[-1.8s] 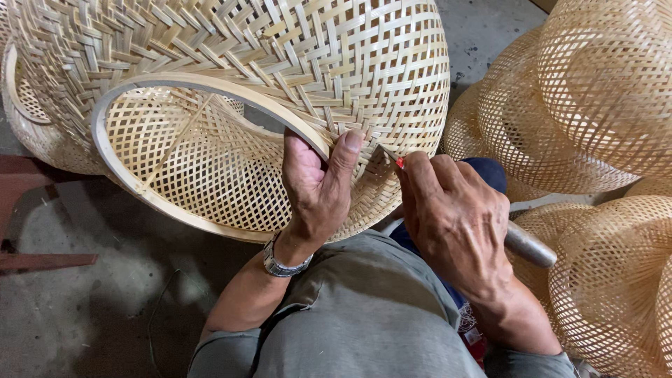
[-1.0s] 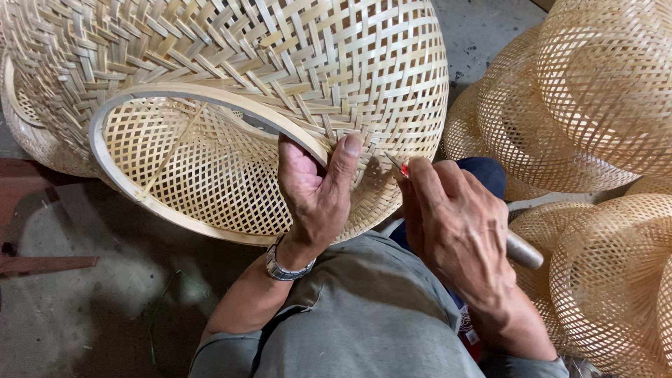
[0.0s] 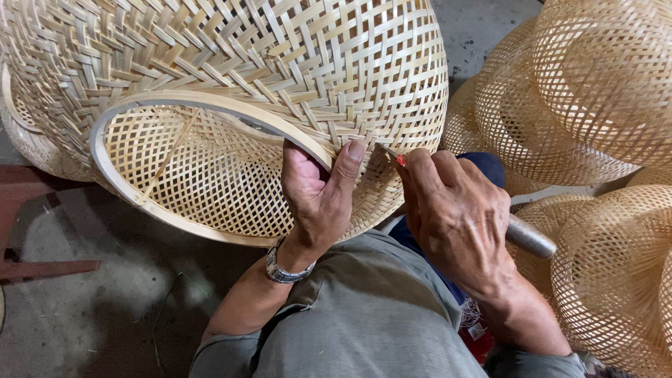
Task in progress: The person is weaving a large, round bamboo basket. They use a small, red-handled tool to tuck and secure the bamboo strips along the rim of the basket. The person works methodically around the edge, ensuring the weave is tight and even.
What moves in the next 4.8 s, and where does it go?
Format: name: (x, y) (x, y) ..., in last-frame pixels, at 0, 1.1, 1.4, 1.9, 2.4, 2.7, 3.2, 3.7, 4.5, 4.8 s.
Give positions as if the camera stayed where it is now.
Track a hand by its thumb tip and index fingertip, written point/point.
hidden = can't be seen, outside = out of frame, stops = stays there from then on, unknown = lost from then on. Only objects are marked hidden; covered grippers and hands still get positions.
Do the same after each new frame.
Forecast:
large round woven bamboo basket: (231, 113) (243, 109) (241, 113) (233, 92) (226, 98) (227, 98) (228, 101) (229, 103) (237, 106) (239, 103)
metal-handled knife with red band: (465, 200) (471, 207) (464, 207) (451, 204) (438, 197) (441, 197) (441, 197) (443, 200) (448, 205) (449, 204)
left hand: (355, 151)/(335, 130) (351, 149)/(334, 126) (336, 145)/(327, 130) (351, 135)/(330, 105) (352, 135)/(328, 100) (353, 135)/(329, 105) (351, 143)/(331, 116) (357, 146)/(335, 119) (358, 151)/(340, 124) (359, 152)/(342, 129)
right hand: (404, 173)/(417, 171) (406, 175)/(419, 173) (403, 176)/(417, 174) (398, 177)/(409, 173) (395, 175)/(401, 167) (396, 171)/(405, 167) (396, 172)/(404, 170) (396, 176)/(406, 171) (397, 179)/(409, 175) (398, 178)/(410, 178)

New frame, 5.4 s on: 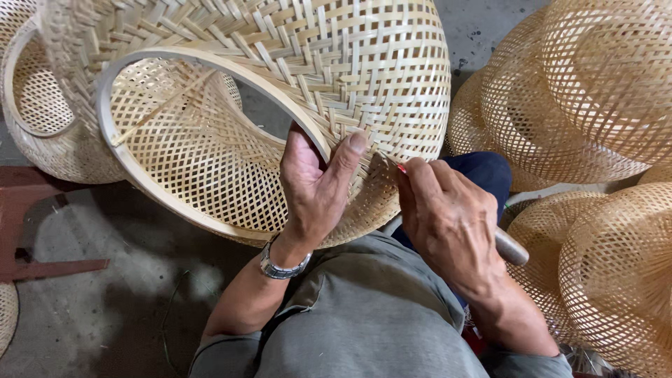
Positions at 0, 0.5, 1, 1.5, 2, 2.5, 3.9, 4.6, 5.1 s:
large round woven bamboo basket: (246, 94) (246, 97) (252, 94) (252, 99) (251, 103) (252, 105) (235, 76) (227, 82) (222, 84)
metal-handled knife with red band: (450, 206) (462, 202) (459, 207) (467, 205) (468, 206) (485, 208) (432, 170) (438, 179) (437, 178)
left hand: (356, 145)/(341, 121) (362, 142)/(345, 119) (350, 141)/(342, 124) (357, 144)/(346, 126) (363, 149)/(351, 132) (368, 153)/(357, 138) (338, 90)/(316, 62) (333, 97)/(302, 67) (334, 98)/(299, 62)
right hand: (400, 176)/(413, 176) (402, 175)/(417, 174) (404, 171)/(417, 174) (408, 175)/(423, 178) (407, 172)/(423, 174) (415, 173)/(434, 178) (428, 144)/(417, 151) (393, 158)/(402, 153) (393, 153)/(404, 154)

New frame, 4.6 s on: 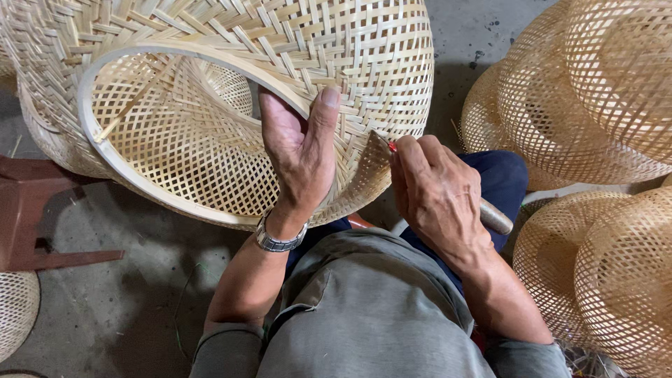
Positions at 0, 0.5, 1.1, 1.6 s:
metal-handled knife with red band: (440, 181) (439, 180) (414, 159) (413, 157)
left hand: (330, 98)/(298, 67) (330, 99)/(295, 62) (354, 117)/(301, 76) (347, 117)/(310, 85)
right hand: (393, 159)/(403, 154) (394, 154)/(404, 155) (381, 162)/(393, 131) (374, 160)/(388, 131)

